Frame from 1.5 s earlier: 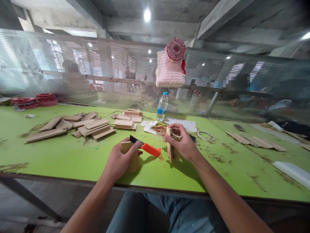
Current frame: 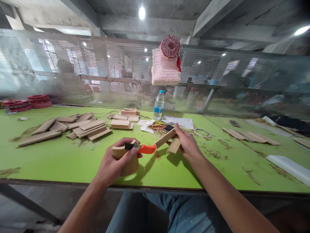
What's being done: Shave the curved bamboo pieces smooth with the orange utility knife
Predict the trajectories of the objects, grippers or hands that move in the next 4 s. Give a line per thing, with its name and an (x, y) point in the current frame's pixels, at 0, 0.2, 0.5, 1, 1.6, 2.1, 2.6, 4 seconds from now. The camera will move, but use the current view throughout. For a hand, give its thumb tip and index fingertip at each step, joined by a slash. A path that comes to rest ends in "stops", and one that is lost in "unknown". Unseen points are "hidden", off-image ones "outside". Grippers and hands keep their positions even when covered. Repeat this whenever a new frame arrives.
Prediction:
orange utility knife: (142, 148) (146, 157) (154, 159) (155, 160) (147, 157) (146, 156) (140, 155) (139, 156)
wide curved bamboo piece: (127, 162) (128, 165) (133, 167) (132, 169) (128, 164) (127, 163) (123, 165) (123, 166)
bunch of narrow bamboo slats: (170, 140) (170, 138) (163, 144) (163, 144) (158, 145) (160, 146) (152, 149) (152, 149)
black smartphone: (183, 133) (183, 133) (183, 133) (183, 133) (183, 133) (183, 133) (173, 130) (188, 138)
left hand: (137, 148)/(135, 144) (140, 151)/(139, 148) (147, 156)/(150, 152) (146, 155)/(146, 164) (137, 146)/(141, 144) (136, 145)/(140, 145) (129, 146)/(134, 146) (129, 146)/(133, 146)
right hand: (175, 123)/(174, 130) (177, 121)/(175, 129) (167, 125)/(162, 132) (166, 125)/(161, 132) (161, 142)/(159, 129) (163, 137)/(162, 130) (174, 131)/(174, 127) (189, 133)/(196, 137)

